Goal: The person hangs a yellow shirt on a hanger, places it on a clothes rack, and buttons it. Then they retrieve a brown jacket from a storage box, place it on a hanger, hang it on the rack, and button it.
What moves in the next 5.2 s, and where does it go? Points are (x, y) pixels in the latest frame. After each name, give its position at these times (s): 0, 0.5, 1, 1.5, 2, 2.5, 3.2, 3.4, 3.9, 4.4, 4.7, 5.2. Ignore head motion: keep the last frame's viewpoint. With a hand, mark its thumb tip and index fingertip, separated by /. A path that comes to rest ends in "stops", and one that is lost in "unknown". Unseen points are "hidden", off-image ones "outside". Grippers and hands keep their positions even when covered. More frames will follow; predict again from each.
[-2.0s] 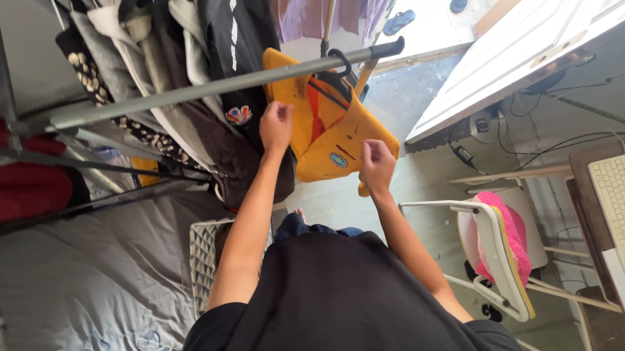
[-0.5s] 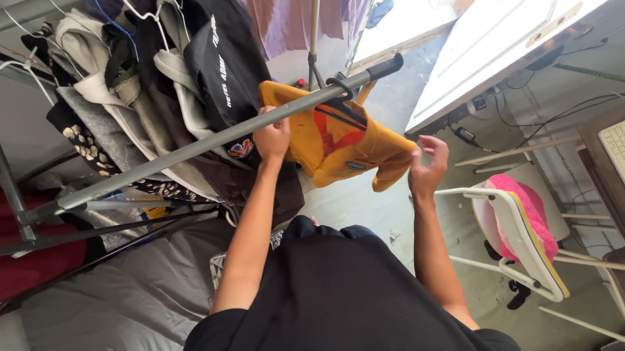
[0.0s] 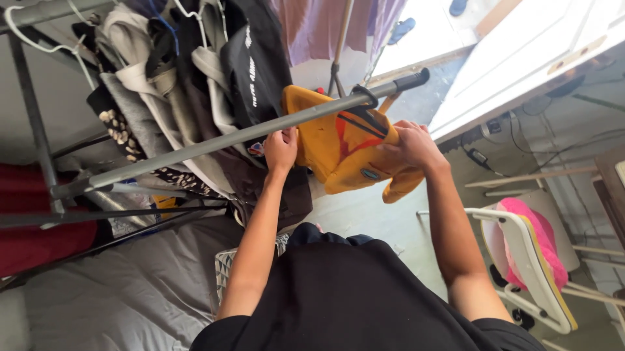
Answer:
yellow shirt: (347, 148) (345, 146) (332, 169) (311, 154) (305, 109) (300, 83) (294, 70) (296, 71) (308, 67) (310, 70) (303, 69) (303, 90)
black plastic hanger: (361, 115) (363, 118) (350, 144) (325, 118) (313, 62) (298, 21) outside outside outside outside outside outside
left hand: (294, 129)/(288, 134) (285, 129)/(280, 125) (280, 127)/(265, 112) (295, 140)/(294, 137) (301, 109)/(305, 103) (273, 32)/(269, 19) (281, 16)/(277, 1) (282, 20)/(279, 6) (290, 24)/(286, 13) (279, 41)/(274, 32) (243, 52)/(227, 45) (241, 65)/(228, 54)
right hand: (380, 149)/(390, 141) (385, 146)/(390, 149) (357, 171)/(360, 175) (321, 139)/(326, 144) (322, 113)/(319, 112) (301, 65)/(305, 74) (279, 39)/(284, 45) (286, 38)/(292, 44) (301, 31)/(310, 34) (305, 17)/outside (306, 6)/(318, 7) (275, 18)/(288, 25)

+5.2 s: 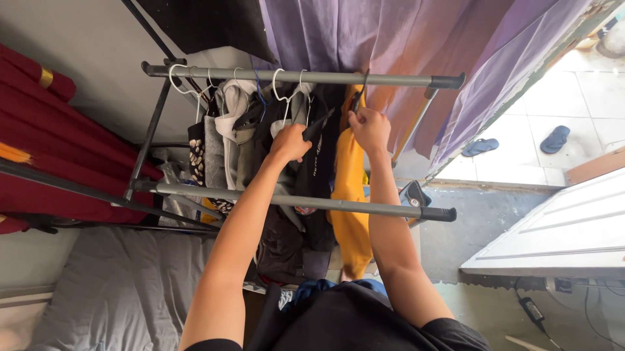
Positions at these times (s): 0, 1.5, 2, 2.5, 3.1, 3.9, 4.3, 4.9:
yellow shirt: (351, 177) (329, 170) (327, 170) (328, 176) (319, 188) (333, 174) (338, 167) (338, 167)
black plastic hanger: (356, 98) (323, 97) (322, 97) (323, 99) (322, 102) (323, 99) (323, 99) hidden
left hand: (307, 142)/(301, 130) (299, 137)/(294, 128) (301, 140)/(296, 129) (317, 152)/(304, 155) (313, 159)/(297, 163) (299, 148)/(290, 152) (292, 146)/(281, 156) (218, 236)/(224, 249)
right hand: (350, 116)/(359, 124) (339, 102)/(345, 103) (329, 101)/(341, 89) (334, 118)/(338, 98) (332, 121)/(330, 103) (345, 127)/(345, 127) (347, 141)/(336, 156) (327, 214)/(324, 225)

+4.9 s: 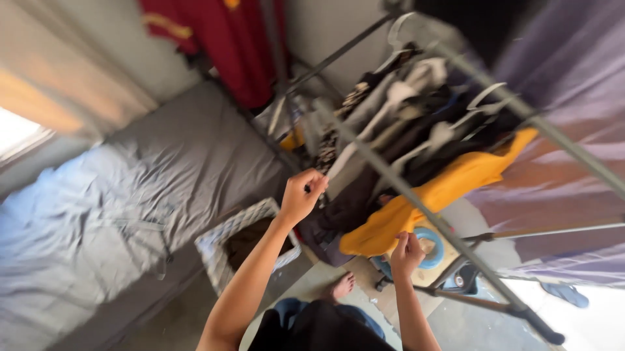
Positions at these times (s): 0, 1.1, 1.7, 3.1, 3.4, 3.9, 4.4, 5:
brown jacket: hidden (252, 250) (252, 250) (252, 250) (252, 250) (252, 250) (256, 257) (259, 262)
left hand: (330, 176)/(324, 189) outside (207, 339)/(208, 340) (182, 281)/(184, 286) (205, 274)/(207, 276) (221, 267)/(224, 269) stops
right hand: (408, 231)/(397, 237) (306, 290)/(310, 285) (277, 291)/(277, 277) (240, 283)/(245, 286) (243, 266)/(244, 266) (260, 256)/(264, 257) (265, 243)/(270, 239) (276, 251)/(280, 255)

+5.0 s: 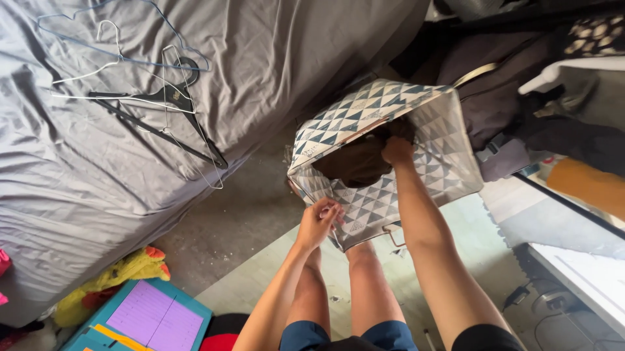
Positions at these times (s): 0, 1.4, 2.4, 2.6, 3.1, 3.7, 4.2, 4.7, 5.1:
brown jacket: (359, 158) (392, 298) outside outside hidden hidden hidden hidden hidden
left hand: (340, 206)/(343, 209) (323, 277)/(325, 273) (415, 309)/(404, 266) (442, 340)/(429, 288) outside unknown
right hand: (387, 145)/(390, 147) (418, 302)/(441, 258) unknown

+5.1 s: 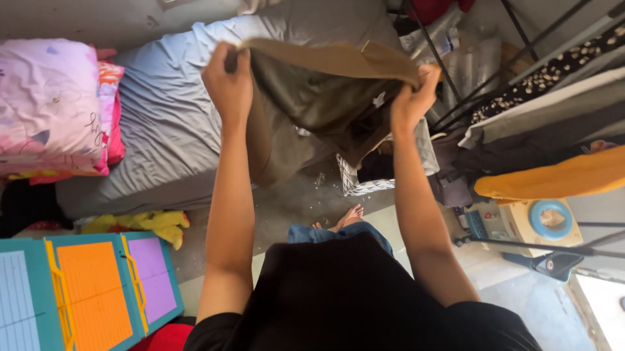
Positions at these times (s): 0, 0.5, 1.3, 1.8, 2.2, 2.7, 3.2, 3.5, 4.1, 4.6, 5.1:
brown jacket: (322, 98) (316, 128) (315, 132) (305, 138) (307, 145) (306, 138) (308, 133) (309, 132) (313, 123) (329, 126) (362, 146)
blue wire hanger: hidden hidden hidden (293, 78) (293, 78) (293, 78) (296, 86) (289, 80) (308, 22) (388, 56) (458, 189)
left hand: (244, 51)/(239, 65) (312, 127)/(301, 75) (307, 152)/(300, 153) (295, 152)/(294, 151) (300, 163)/(299, 162) (296, 154)/(291, 156) (294, 151)/(288, 152) (295, 149)/(290, 150) (294, 144)/(293, 143) (306, 154)/(295, 152) (378, 134)/(381, 121)
right hand: (413, 88)/(416, 76) (329, 112)/(313, 96) (306, 116)/(306, 118) (288, 129)/(287, 126) (277, 125)/(278, 118) (285, 116)/(285, 117) (319, 106)/(320, 102) (314, 105)/(311, 101) (322, 85)/(322, 79) (391, 69)/(386, 65) (477, 167)/(466, 164)

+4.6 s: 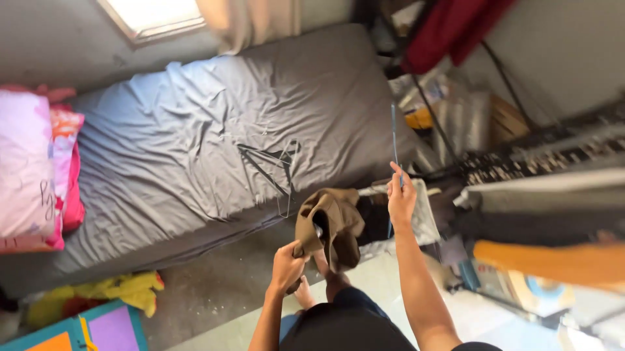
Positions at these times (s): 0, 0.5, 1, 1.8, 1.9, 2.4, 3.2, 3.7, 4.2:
brown jacket: (330, 226) (372, 271) (559, 332) outside outside outside outside outside outside
blue wire hanger: (395, 161) (474, 313) outside outside outside outside outside outside outside
left hand: (305, 257)/(293, 259) (390, 260)/(392, 241) (589, 302)/(623, 293) outside outside outside outside outside outside
right hand: (398, 173)/(391, 164) (492, 286)/(479, 279) outside outside outside outside outside outside outside

